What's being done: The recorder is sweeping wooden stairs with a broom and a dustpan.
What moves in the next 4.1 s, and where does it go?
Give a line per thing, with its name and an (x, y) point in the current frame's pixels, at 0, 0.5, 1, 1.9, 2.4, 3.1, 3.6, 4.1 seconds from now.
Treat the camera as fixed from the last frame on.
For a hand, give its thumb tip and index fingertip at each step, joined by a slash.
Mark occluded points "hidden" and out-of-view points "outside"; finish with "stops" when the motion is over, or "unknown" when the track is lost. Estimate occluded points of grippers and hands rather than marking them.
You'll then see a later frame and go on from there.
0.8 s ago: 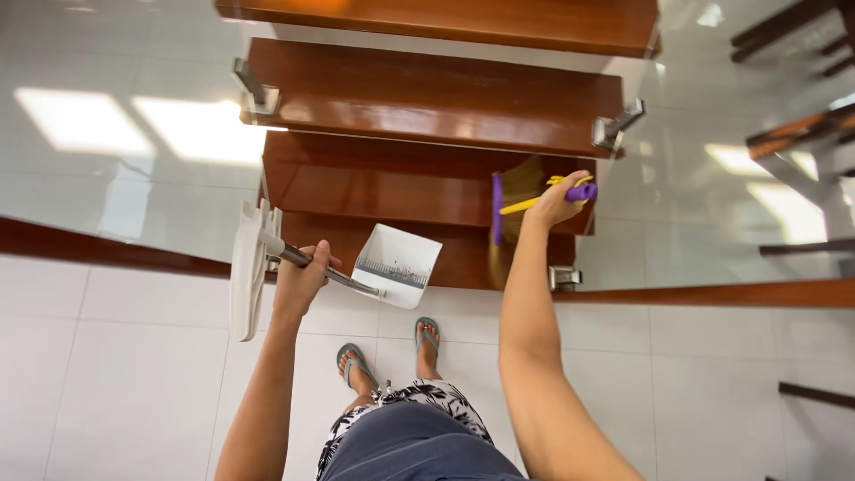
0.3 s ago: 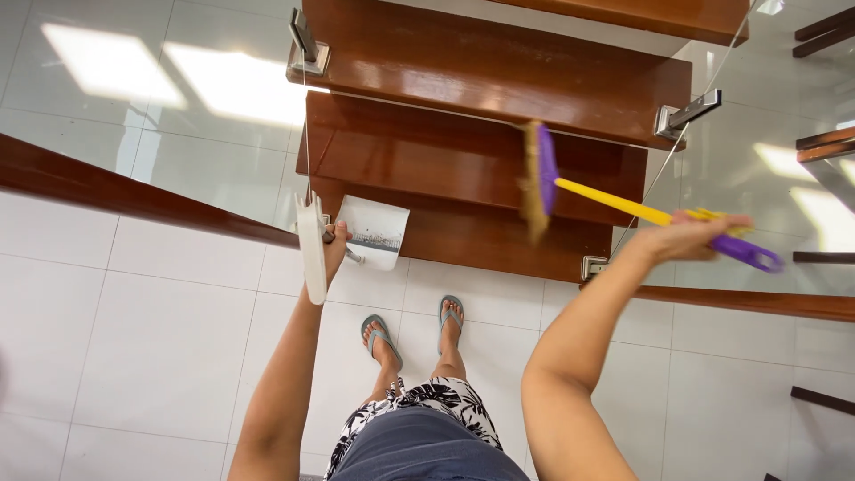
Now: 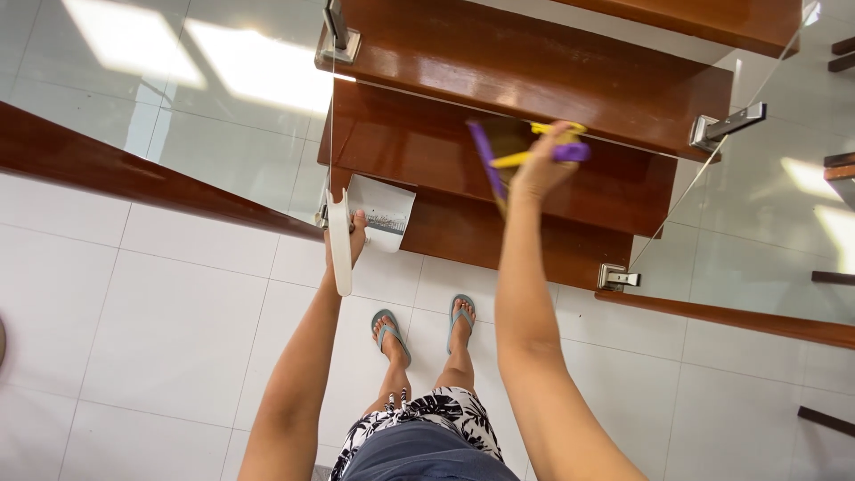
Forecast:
straw broom with yellow and purple handle: (500, 163) (409, 121) (416, 126) (428, 241) (473, 320) (608, 346) (494, 321) (443, 279)
white long-handled dustpan: (377, 218) (380, 220) (381, 225) (386, 269) (423, 342) (495, 422) (440, 400) (390, 357)
left hand: (363, 212)/(364, 222) (373, 206)/(367, 217) (383, 215)/(377, 223) (369, 237)/(378, 240) (407, 315)/(394, 321) (422, 429)/(418, 433) (403, 401)/(400, 403) (381, 375)/(379, 366)
right hand: (564, 120)/(550, 132) (510, 91)/(498, 123) (500, 87)/(497, 120) (458, 327)/(463, 313) (563, 443)/(552, 412) (668, 448)/(661, 428) (527, 386)/(525, 386) (499, 347)/(492, 330)

